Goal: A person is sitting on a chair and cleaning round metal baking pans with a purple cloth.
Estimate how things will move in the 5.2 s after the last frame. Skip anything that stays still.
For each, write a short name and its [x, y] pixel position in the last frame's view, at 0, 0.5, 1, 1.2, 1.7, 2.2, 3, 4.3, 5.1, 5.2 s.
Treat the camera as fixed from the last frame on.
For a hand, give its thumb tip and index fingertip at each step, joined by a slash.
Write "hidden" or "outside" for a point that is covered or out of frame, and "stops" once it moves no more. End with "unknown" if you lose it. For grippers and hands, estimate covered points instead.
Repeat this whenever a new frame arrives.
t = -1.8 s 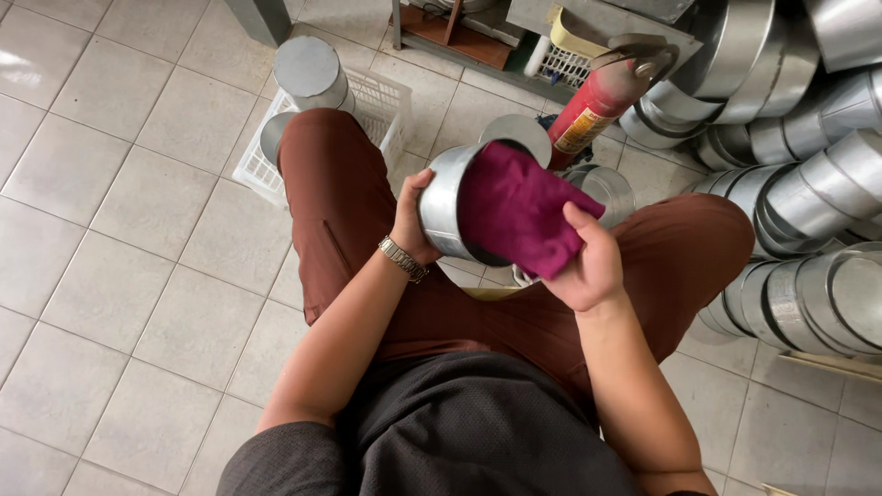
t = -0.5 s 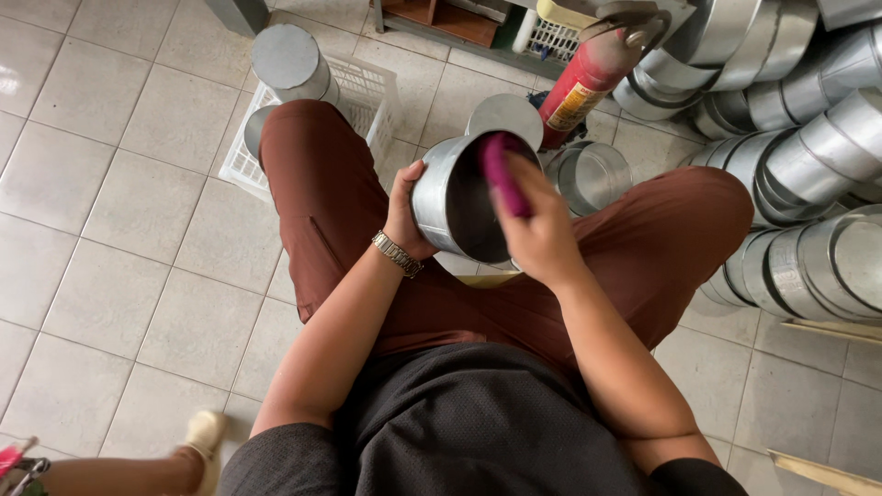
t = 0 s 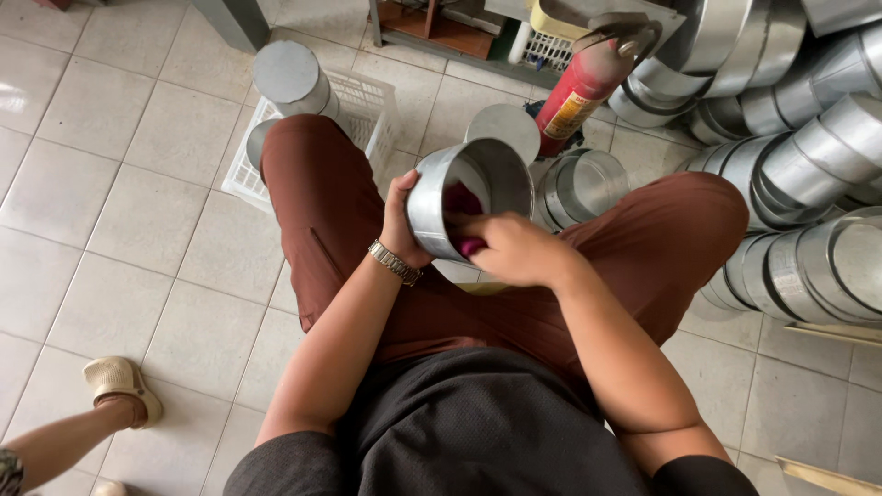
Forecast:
round metal baking pan: [469, 200] [475, 211] [471, 214] [472, 206] [476, 195] [462, 194] [482, 196] [437, 179] outside outside
purple cloth: [464, 218] [478, 202] [452, 226] [484, 209] [560, 161] [486, 175] [534, 154] [477, 186] outside outside
left hand: [412, 172]/[457, 190] [424, 175]/[465, 196] [416, 179]/[461, 194] [412, 177]/[459, 187] [471, 211]/[447, 145] [496, 241]/[468, 155] [427, 164]/[447, 174] [397, 179]/[430, 205] outside/[477, 47] [499, 9]/[485, 49]
right hand: [465, 254]/[465, 262] [481, 232]/[468, 198] [457, 264]/[449, 265] [496, 251]/[496, 248] [548, 190]/[554, 174] [488, 221]/[489, 174] [532, 168]/[523, 163] [479, 209]/[471, 173] [509, 16]/outside outside

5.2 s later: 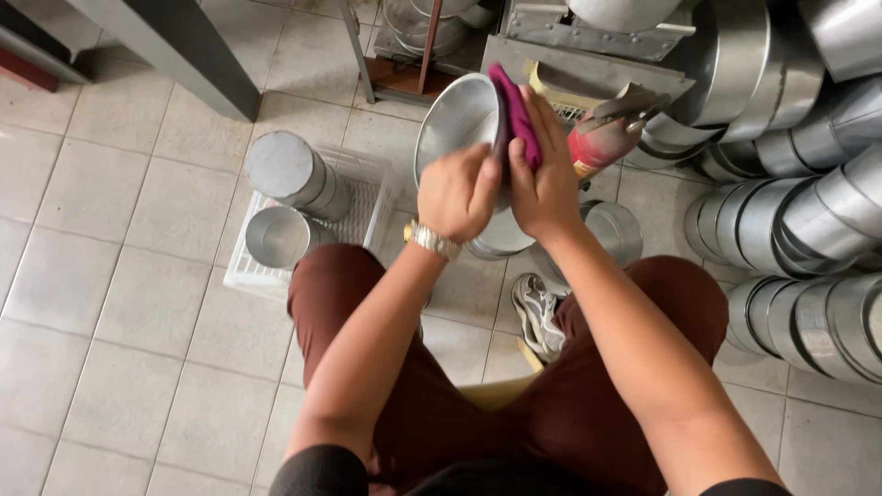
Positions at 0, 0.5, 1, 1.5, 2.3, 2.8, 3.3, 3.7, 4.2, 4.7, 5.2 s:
round metal baking pan: [470, 142] [481, 164] [513, 214] [521, 213] [486, 187] [476, 182] [491, 186] [495, 179] [488, 179] [480, 173] [487, 181]
purple cloth: [515, 118] [528, 133] [538, 169] [583, 169] [494, 175] [522, 158] [541, 171] [517, 161] [487, 176] [509, 169] [525, 149]
left hand: [498, 172]/[485, 188] [496, 212]/[484, 209] [479, 212]/[457, 231] [483, 195]/[483, 199] [460, 169]/[451, 206] [459, 169]/[447, 212] [437, 162]/[437, 207] [443, 169]/[461, 190] [429, 170]/[447, 184] [425, 160]/[443, 175] [436, 157]/[458, 177]
right hand: [520, 149]/[527, 100] [514, 120]/[513, 125] [552, 161]/[526, 176] [579, 160]/[575, 176] [476, 236]/[469, 190] [517, 203]/[517, 156] [554, 142]/[536, 158] [481, 231]/[481, 179] [468, 250]/[455, 203] [498, 222]/[492, 180] [506, 199]/[512, 151]

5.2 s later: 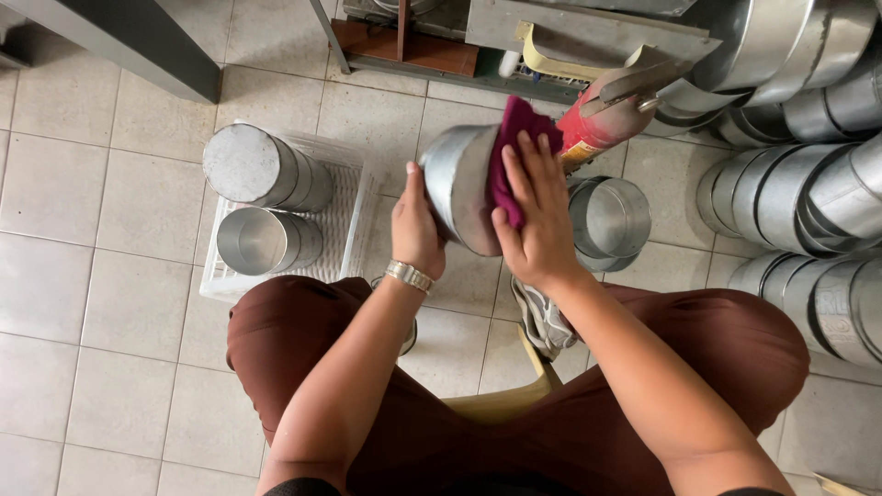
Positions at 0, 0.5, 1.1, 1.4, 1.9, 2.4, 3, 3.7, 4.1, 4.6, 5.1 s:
round metal baking pan: [477, 187] [486, 190] [471, 178] [491, 191] [486, 188] [471, 184] [494, 208] [501, 199] [502, 223] [479, 199] [473, 199]
purple cloth: [521, 154] [491, 183] [498, 192] [498, 194] [499, 197] [511, 177] [511, 183] [568, 244] [569, 176] [482, 197] [507, 167]
left hand: [415, 163]/[442, 182] [417, 171]/[440, 194] [402, 164]/[431, 188] [426, 179]/[448, 208] [417, 178]/[439, 206] [399, 166]/[432, 192] [457, 192]/[449, 234] [427, 168]/[466, 167] [448, 172]/[439, 217] [432, 171]/[428, 214] [426, 174]/[414, 220]
right hand: [499, 215]/[504, 158] [455, 270]/[445, 213] [474, 264]/[463, 215] [466, 275]/[455, 223] [469, 278]/[457, 231] [486, 248]/[484, 195] [509, 244]/[494, 191] [572, 166]/[546, 168] [575, 150]/[547, 149] [478, 266]/[461, 220] [506, 236]/[496, 181]

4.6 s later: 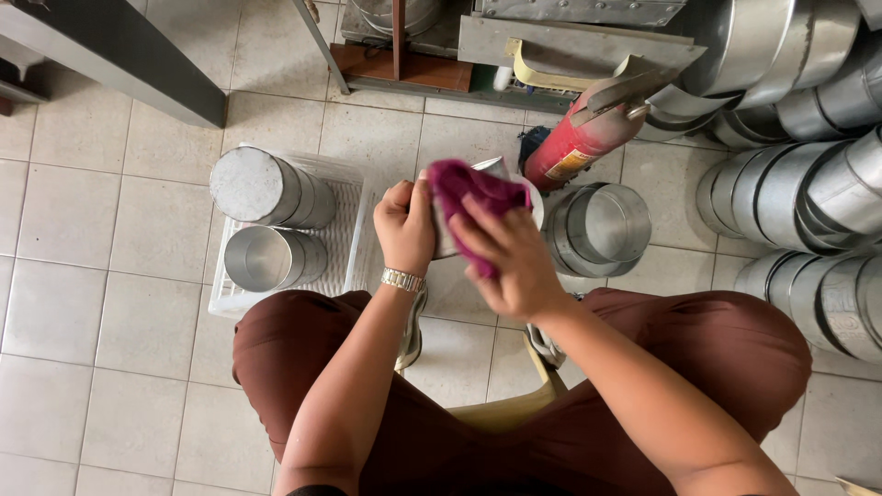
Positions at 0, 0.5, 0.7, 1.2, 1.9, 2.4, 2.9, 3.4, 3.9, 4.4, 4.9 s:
round metal baking pan: [471, 209] [466, 209] [472, 213] [478, 215] [496, 225] [479, 192] [481, 187] [493, 212] [490, 195] [498, 217] [497, 222]
purple cloth: [473, 207] [495, 178] [480, 186] [485, 186] [579, 186] [517, 241] [589, 175] [532, 202] [558, 185] [527, 201] [506, 225]
left hand: [425, 184]/[422, 226] [419, 187]/[409, 232] [423, 190]/[417, 233] [431, 193]/[426, 238] [424, 185]/[450, 207] [415, 190]/[470, 195] [427, 201]/[464, 198] [463, 229]/[483, 230] [439, 203]/[478, 195] [453, 220]/[483, 214] [451, 211]/[485, 216]
right hand: [471, 274]/[453, 230] [497, 243]/[484, 191] [463, 278]/[444, 230] [462, 273]/[448, 228] [562, 171]/[559, 181] [496, 266]/[497, 241] [654, 150]/[611, 149] [507, 259]/[504, 243] [621, 158]/[573, 154] [514, 263]/[506, 234] [522, 274]/[515, 271]

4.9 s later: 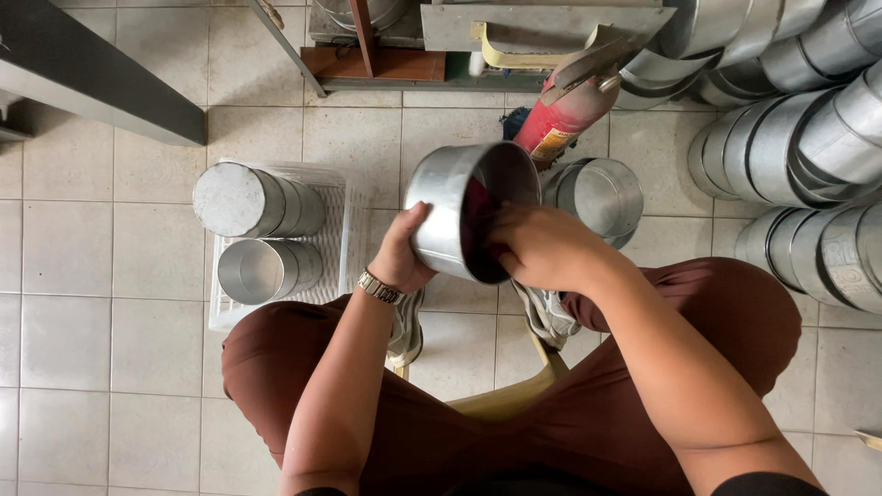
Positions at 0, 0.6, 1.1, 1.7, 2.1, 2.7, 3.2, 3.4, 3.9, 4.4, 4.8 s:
round metal baking pan: [471, 211] [463, 196] [483, 187] [465, 206] [440, 198] [448, 201] [441, 192] [424, 177] [441, 185] [454, 206] [454, 198]
purple cloth: [481, 214] [521, 194] [559, 172] [526, 121] [486, 158] [447, 168] [454, 162] [442, 184] [448, 189] [468, 195] [461, 198]
left hand: [422, 205]/[460, 206] [463, 234]/[441, 176] [506, 295]/[458, 178] [433, 193]/[432, 219] [433, 201]/[428, 232] [407, 192]/[417, 218] [388, 195]/[407, 208] [358, 184]/[382, 186] [377, 189]/[399, 192] [400, 203]/[422, 210] [396, 198]/[419, 207]
right hand: [501, 262]/[495, 259] [541, 169]/[505, 164] [556, 152]/[535, 161] [524, 150]/[521, 132] [487, 175]/[483, 161] [442, 251]/[428, 206] [448, 232]/[441, 180] [441, 264]/[431, 212] [463, 234]/[468, 175] [447, 241]/[439, 180] [461, 224]/[452, 175]

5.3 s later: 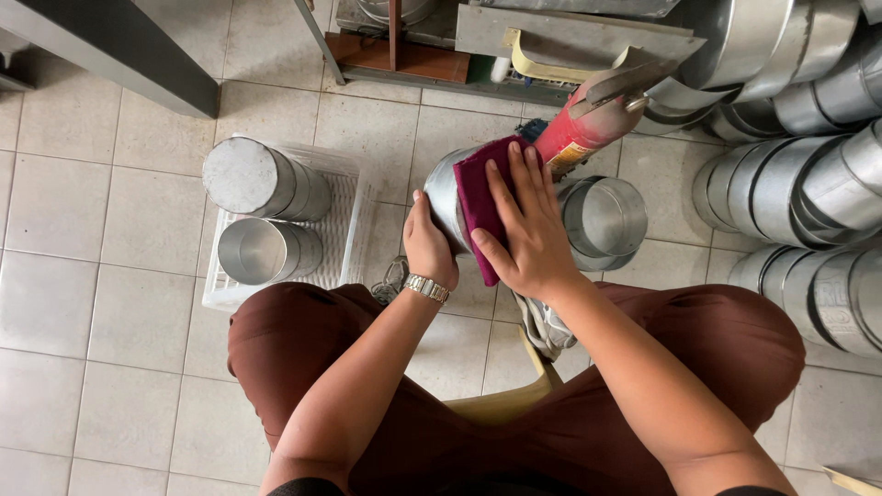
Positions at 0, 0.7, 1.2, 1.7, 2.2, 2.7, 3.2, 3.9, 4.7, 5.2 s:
round metal baking pan: [477, 203] [484, 204] [476, 199] [490, 213] [498, 213] [513, 212] [489, 211] [497, 194] [486, 198] [496, 212]
purple cloth: [491, 201] [494, 201] [496, 199] [516, 191] [495, 208] [553, 233] [516, 195] [552, 194] [552, 234] [505, 198]
left hand: [423, 197]/[442, 209] [430, 202]/[448, 218] [420, 191]/[439, 209] [446, 198]/[468, 224] [465, 204]/[464, 232] [444, 224]/[456, 254] [432, 194]/[442, 218] [429, 186]/[452, 177] [411, 199]/[435, 198] [445, 190]/[448, 228]
right hand: [474, 236]/[489, 171] [475, 238]/[492, 164] [483, 239]/[489, 179] [514, 207]/[533, 151] [485, 240]/[480, 200] [582, 174]/[544, 168] [497, 255]/[498, 202] [586, 182]/[555, 180] [590, 172]/[556, 166] [489, 251]/[484, 202]

